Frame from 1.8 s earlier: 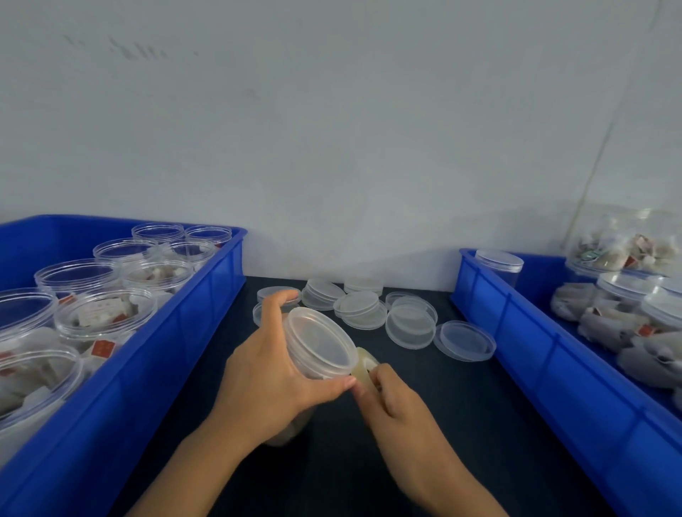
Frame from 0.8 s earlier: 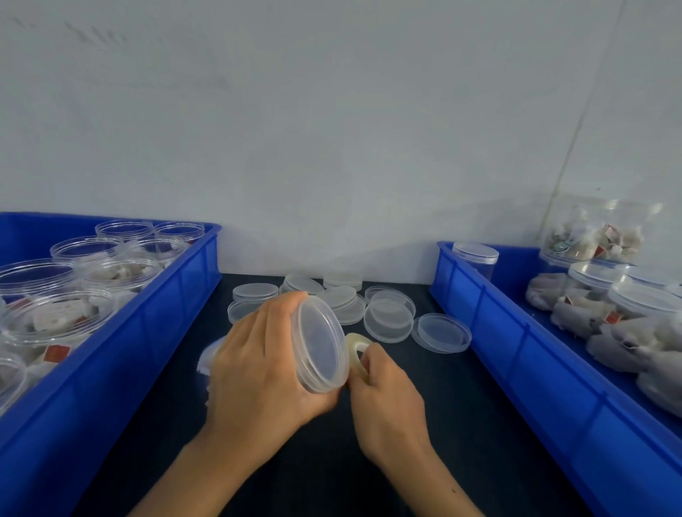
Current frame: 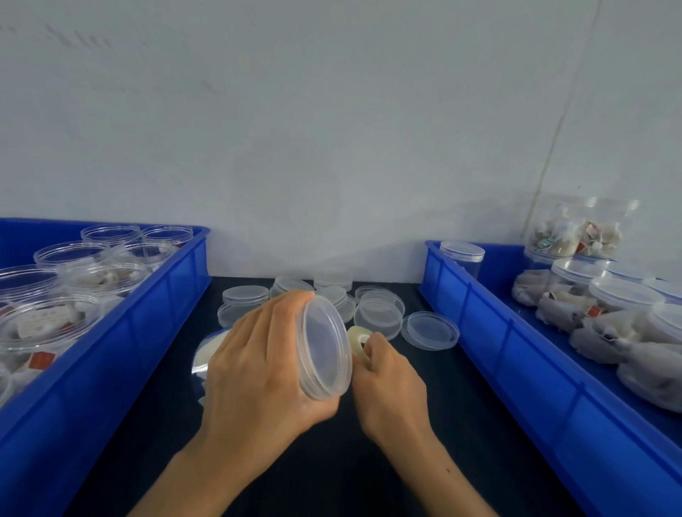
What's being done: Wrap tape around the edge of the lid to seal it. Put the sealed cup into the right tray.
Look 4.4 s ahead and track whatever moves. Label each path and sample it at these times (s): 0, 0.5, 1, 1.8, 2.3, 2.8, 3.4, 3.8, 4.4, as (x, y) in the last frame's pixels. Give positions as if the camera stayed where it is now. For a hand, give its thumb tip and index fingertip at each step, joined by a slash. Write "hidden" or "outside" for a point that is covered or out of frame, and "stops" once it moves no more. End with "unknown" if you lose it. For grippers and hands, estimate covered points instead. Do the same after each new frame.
clear lidded jar of tea bags: (279, 357) (292, 338) (258, 336) (296, 370) (382, 273) (522, 218) (516, 272) (503, 266) (515, 248)
roll of clear tape: (363, 350) (395, 331) (356, 372) (339, 386) stops
left hand: (331, 390)/(306, 304) (337, 383)/(284, 285) (317, 367)/(250, 286) (338, 394)/(287, 301) (394, 249)/(347, 235) (526, 206)/(480, 193) (491, 269)/(500, 248) (477, 279)/(491, 244) (471, 243)/(468, 236)
right hand: (352, 355)/(362, 369) (362, 324)/(369, 328) (304, 390)/(332, 393) (318, 345)/(314, 300) (398, 235)/(378, 215) (481, 250)/(506, 217) (507, 280)/(524, 274) (492, 273)/(512, 270) (488, 240)/(492, 243)

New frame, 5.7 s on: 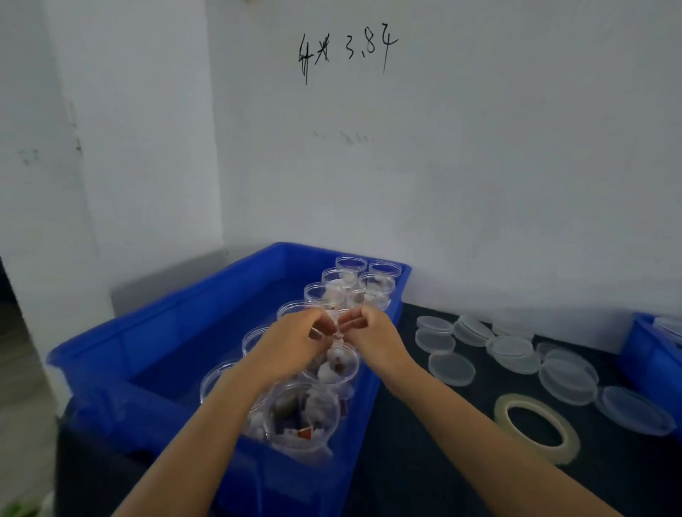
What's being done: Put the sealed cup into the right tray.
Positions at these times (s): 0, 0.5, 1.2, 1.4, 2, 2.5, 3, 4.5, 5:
clear jar of tea bags: (303, 429) (303, 429) (407, 325) (481, 357) (468, 386) (437, 361) (475, 379) (510, 414) (508, 406)
translucent round plastic lid: (452, 369) (452, 369) (452, 369) hidden hidden hidden (527, 395) (564, 419) (560, 417)
left hand: (335, 338)/(339, 329) (309, 381)/(306, 373) (411, 232)/(397, 236) (533, 385)/(473, 301) (494, 416)/(456, 353) (462, 392)/(418, 342) (499, 423)/(464, 360) (500, 389)/(506, 409) (513, 398)/(485, 373)
right hand: (344, 330)/(337, 323) (322, 383)/(326, 375) (458, 274)/(441, 275) (504, 311)/(493, 308) (501, 334)/(492, 347) (441, 372)/(462, 345) (506, 406)/(534, 348) (547, 409)/(548, 363) (545, 376)/(545, 354)

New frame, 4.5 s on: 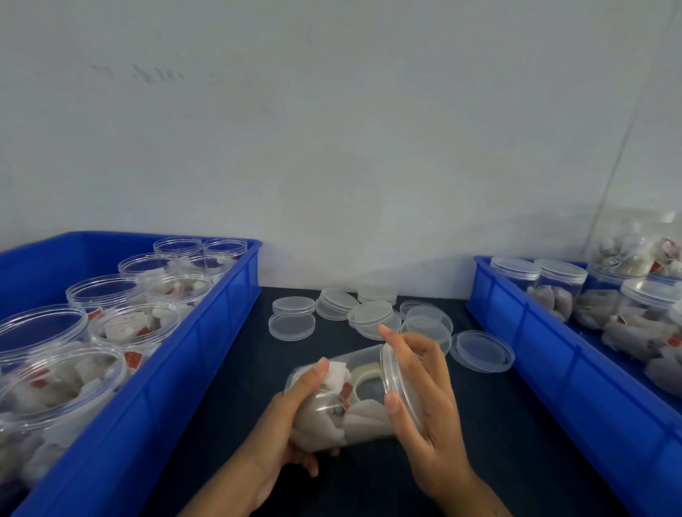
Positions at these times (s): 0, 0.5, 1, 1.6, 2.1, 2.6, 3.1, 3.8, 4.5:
roll of clear tape: (375, 392) (375, 392) (375, 392) (375, 392) (375, 392) (375, 392) (386, 396) (397, 386) (384, 396)
clear jar of tea bags: (346, 401) (346, 389) (338, 384) (347, 389) (351, 394) (365, 389) (309, 372) (303, 367) (303, 367)
translucent round plastic lid: (403, 390) (403, 386) (397, 378) (404, 389) (410, 385) (419, 374) (311, 335) (300, 329) (300, 329)
left hand: (330, 370)/(351, 391) (347, 379)/(326, 351) (335, 382)/(328, 351) (360, 396)/(324, 349) (361, 402)/(335, 360) (379, 446)/(339, 337) (343, 414)/(295, 346) (345, 390)/(317, 338) (358, 412)/(357, 404)
right hand: (384, 383)/(382, 323) (380, 340)/(389, 312) (393, 403)/(383, 321) (387, 368)/(374, 349) (408, 358)/(383, 347) (406, 349)/(397, 330) (350, 408)/(357, 355) (365, 390)/(379, 395) (355, 412)/(349, 409)

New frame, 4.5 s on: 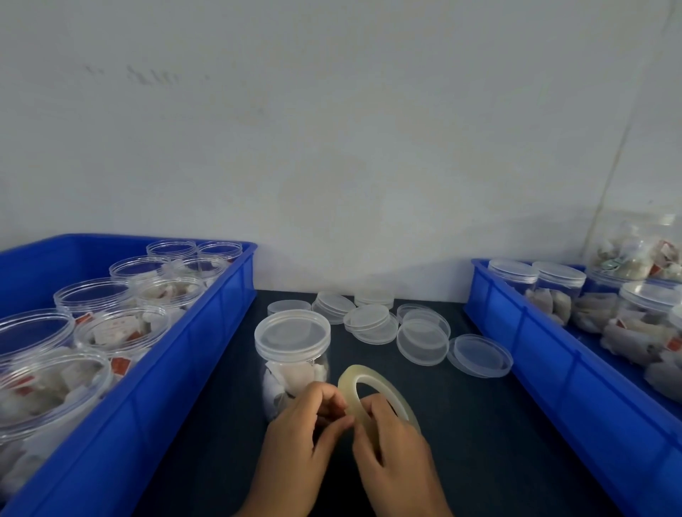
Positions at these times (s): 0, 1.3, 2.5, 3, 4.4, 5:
roll of clear tape: (378, 403) (370, 404) (379, 402) (409, 412) (367, 357) (399, 359)
clear jar of tea bags: (294, 373) (294, 373) (294, 373) (294, 373) (293, 382) (333, 408)
translucent round plastic lid: (292, 334) (292, 334) (292, 334) (292, 334) (293, 334) (333, 342)
left hand: (352, 420)/(351, 412) (339, 419)/(343, 425) (359, 416)/(355, 410) (335, 399)/(338, 403) (331, 383)/(257, 317) (355, 405)/(295, 311)
right hand: (349, 420)/(343, 417) (341, 425)/(334, 417) (351, 412)/(342, 420) (355, 415)/(369, 409) (337, 369)/(341, 388) (370, 370)/(366, 389)

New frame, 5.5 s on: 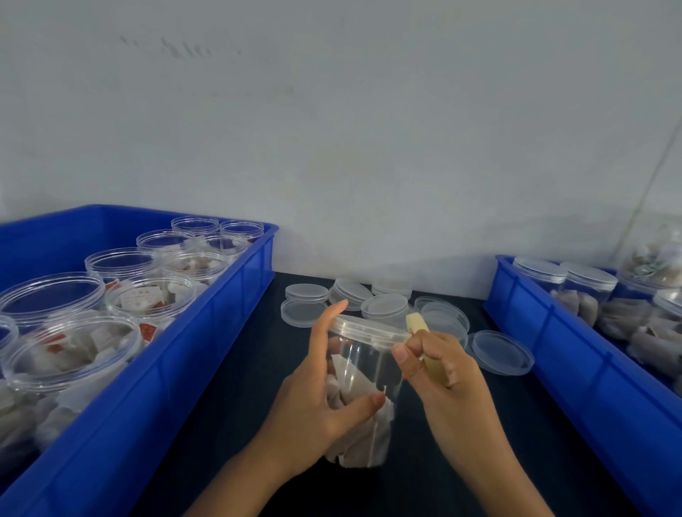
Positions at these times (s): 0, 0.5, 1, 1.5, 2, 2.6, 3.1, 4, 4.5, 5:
roll of clear tape: (427, 345) (416, 342) (413, 343) (412, 346) (424, 351) (419, 371) (401, 368) (410, 364) (403, 364) (389, 365)
clear jar of tea bags: (362, 395) (356, 403) (357, 405) (351, 410) (351, 408) (355, 405) (338, 406) (329, 414) (339, 406) (332, 399)
translucent round plastic lid: (370, 330) (359, 333) (359, 334) (356, 339) (362, 342) (362, 337) (343, 335) (350, 345) (354, 337) (344, 335)
left hand: (391, 399)/(348, 297) (377, 358)/(350, 317) (372, 356)/(350, 320) (364, 353)/(344, 324) (364, 373)/(329, 324) (341, 335)/(335, 294) (379, 363)/(331, 294) (371, 390)/(322, 318) (351, 344)/(337, 323) (377, 377)/(316, 322)
right hand: (393, 348)/(399, 374) (386, 353)/(391, 376) (394, 354)/(401, 381) (402, 358)/(410, 390) (401, 360)/(389, 356) (393, 354)/(382, 314) (391, 370)/(390, 293) (402, 361)/(387, 307) (390, 360)/(379, 310) (378, 365)/(385, 318)

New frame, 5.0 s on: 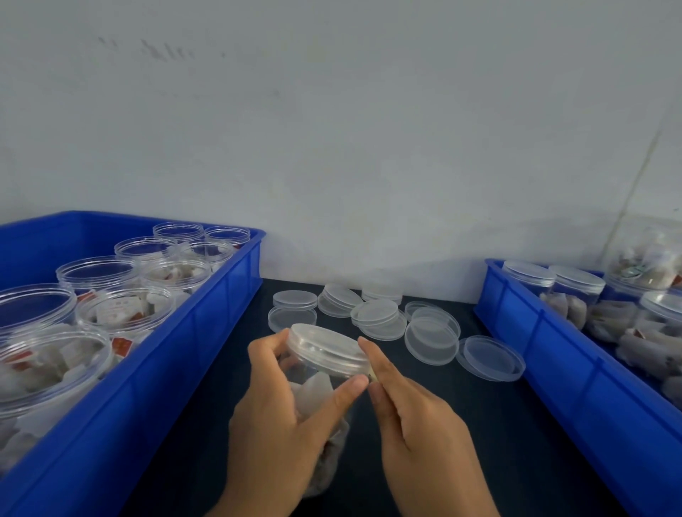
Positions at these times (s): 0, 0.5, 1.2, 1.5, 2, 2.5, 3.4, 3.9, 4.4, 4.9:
roll of clear tape: (376, 378) (380, 387) (407, 381) (390, 373) (382, 389) (424, 375) (389, 388) (375, 384) (371, 400) (399, 379)
clear jar of tea bags: (317, 416) (304, 416) (321, 433) (326, 426) (305, 424) (306, 426) (310, 430) (311, 410) (296, 416) (314, 437)
translucent round plastic lid: (329, 348) (315, 345) (338, 358) (337, 352) (318, 349) (324, 353) (329, 362) (321, 349) (307, 351) (330, 364)
left hand: (364, 392)/(301, 333) (347, 388)/(293, 329) (345, 400)/(322, 346) (334, 361)/(322, 315) (346, 385)/(310, 339) (350, 400)/(317, 339) (346, 415)/(312, 340) (371, 422)/(308, 316) (347, 399)/(297, 329) (352, 415)/(317, 338)
right hand: (366, 378)/(372, 328) (385, 382)/(374, 342) (389, 378)/(372, 330) (392, 382)/(365, 325) (362, 376)/(369, 319) (386, 365)/(411, 402) (374, 378)/(378, 406) (360, 378)/(369, 415) (370, 397)/(387, 430) (385, 387)/(410, 414)

